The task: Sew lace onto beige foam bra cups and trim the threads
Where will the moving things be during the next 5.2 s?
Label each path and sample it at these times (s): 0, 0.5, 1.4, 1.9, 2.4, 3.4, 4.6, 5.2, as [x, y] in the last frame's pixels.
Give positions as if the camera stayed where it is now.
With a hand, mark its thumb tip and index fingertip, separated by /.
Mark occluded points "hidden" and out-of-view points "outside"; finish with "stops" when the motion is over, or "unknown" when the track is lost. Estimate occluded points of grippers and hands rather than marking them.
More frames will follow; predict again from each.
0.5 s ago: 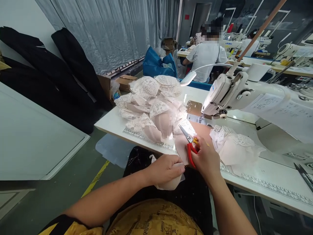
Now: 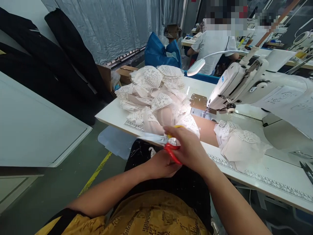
red-handled scissors: [166, 144] [173, 127] [190, 193] [190, 192] [189, 188] [198, 185] [200, 187] [206, 193]
beige lace bra cup pair: [178, 142] [175, 165] [178, 164] [177, 164] [178, 163] [178, 163] [186, 189] [172, 185]
left hand: [183, 164]/[183, 163] [177, 171]/[170, 177] [173, 171]/[173, 177] [174, 170]/[173, 176] [175, 170]/[174, 177] [175, 168]/[177, 172] [186, 192]/[188, 200] [177, 175]/[181, 179]
right hand: [169, 143]/[164, 130] [168, 132]/[169, 113] [182, 199]/[180, 173] [182, 194]/[180, 176] [183, 187]/[182, 178] [188, 183]/[188, 172] [188, 185]/[186, 166] [195, 194]/[193, 174]

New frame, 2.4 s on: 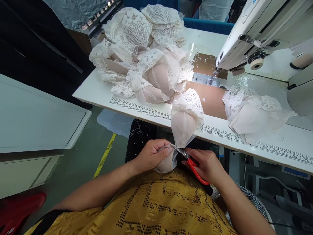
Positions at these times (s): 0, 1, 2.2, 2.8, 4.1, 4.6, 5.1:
red-handled scissors: [190, 163] [199, 160] [202, 165] [207, 167] [193, 168] [192, 164] [192, 162]
beige lace bra cup pair: [177, 140] [177, 140] [185, 168] [171, 163] [170, 163] [168, 167] hidden
left hand: [173, 149]/[173, 154] [173, 146]/[176, 149] [185, 172]/[187, 178] [175, 153]/[180, 156] [174, 155]/[180, 158] [172, 169]/[178, 156] unknown
right hand: [183, 163]/[182, 153] [188, 159]/[188, 148] [188, 163]/[185, 145] [196, 168]/[194, 149] [184, 168]/[185, 164] [183, 162]/[183, 156] unknown

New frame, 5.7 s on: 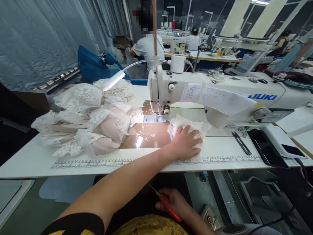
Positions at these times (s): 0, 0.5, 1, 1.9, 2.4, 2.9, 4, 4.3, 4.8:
red-handled scissors: [165, 203] [162, 203] [160, 207] [165, 209] [162, 207] [153, 208] [159, 204] [159, 210] [146, 211]
beige lace bra cup pair: [109, 131] [109, 131] [114, 141] [131, 169] [136, 180] [135, 183] [133, 184] stops
left hand: [202, 151]/[203, 141] [172, 166]/[173, 147] unknown
right hand: [158, 209]/[160, 206] [154, 212]/[153, 203] [151, 214]/[152, 204] [154, 213]/[154, 200] [151, 222]/[150, 202] [142, 222]/[141, 194] [150, 213]/[148, 198] [149, 222]/[147, 203] [135, 222]/[137, 209]

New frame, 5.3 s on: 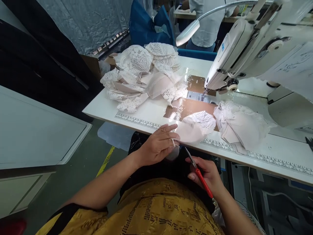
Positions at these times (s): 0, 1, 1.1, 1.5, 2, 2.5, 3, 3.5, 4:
red-handled scissors: [198, 172] [197, 186] [194, 182] [190, 179] [189, 179] [190, 176] [188, 173] [188, 171] [192, 170]
beige lace bra cup pair: [185, 134] [158, 175] [159, 174] [159, 176] [159, 176] [161, 177] [167, 182] hidden [266, 124]
left hand: [173, 147]/[179, 147] [168, 161]/[174, 163] [169, 162]/[176, 163] [170, 165]/[178, 165] [170, 165]/[179, 165] [175, 167]/[181, 168] [159, 206]/[171, 197] unknown
right hand: [187, 174]/[184, 163] [189, 190]/[185, 177] [186, 188]/[183, 176] [180, 186]/[178, 169] [181, 183]/[184, 178] [181, 174]/[179, 174] [182, 174]/[180, 167] [182, 176]/[183, 171] [185, 174]/[191, 172]

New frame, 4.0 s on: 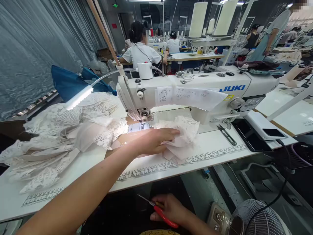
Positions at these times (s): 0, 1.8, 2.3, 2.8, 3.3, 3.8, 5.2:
red-handled scissors: [158, 210] hidden hidden [151, 217] [164, 222] [154, 234] [146, 234]
beige lace bra cup pair: [181, 137] [172, 142] stops
beige lace bra cup pair: [82, 142] [80, 146] [59, 153] outside [112, 204] [126, 204] [125, 210]
left hand: [167, 148]/[178, 145] [70, 163]/[69, 155] [42, 154]/[37, 163] outside [107, 195]/[111, 206] [111, 221]/[117, 223] [112, 230]/[118, 233]

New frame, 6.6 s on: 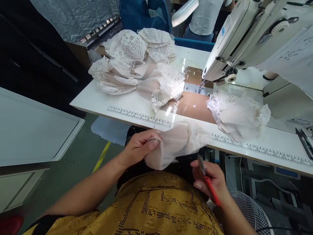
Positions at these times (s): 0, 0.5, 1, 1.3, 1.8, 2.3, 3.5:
red-handled scissors: [208, 181] [188, 168] [185, 166] [186, 165] [189, 174] [181, 169] [181, 171]
beige lace bra cup pair: [171, 144] [156, 178] [158, 169] [157, 170] [154, 169] [155, 171] [157, 172]
left hand: [161, 144]/[163, 150] [171, 170]/[164, 177] [166, 159]/[172, 164] [166, 156]/[173, 158] [163, 153]/[168, 156] [165, 158]/[170, 161] [169, 163]/[174, 166]
right hand: [194, 182]/[192, 166] [175, 170]/[171, 160] [173, 164]/[172, 155] [176, 167]/[174, 154] [180, 176]/[178, 163] [172, 177]/[171, 163] [172, 175]/[175, 173]

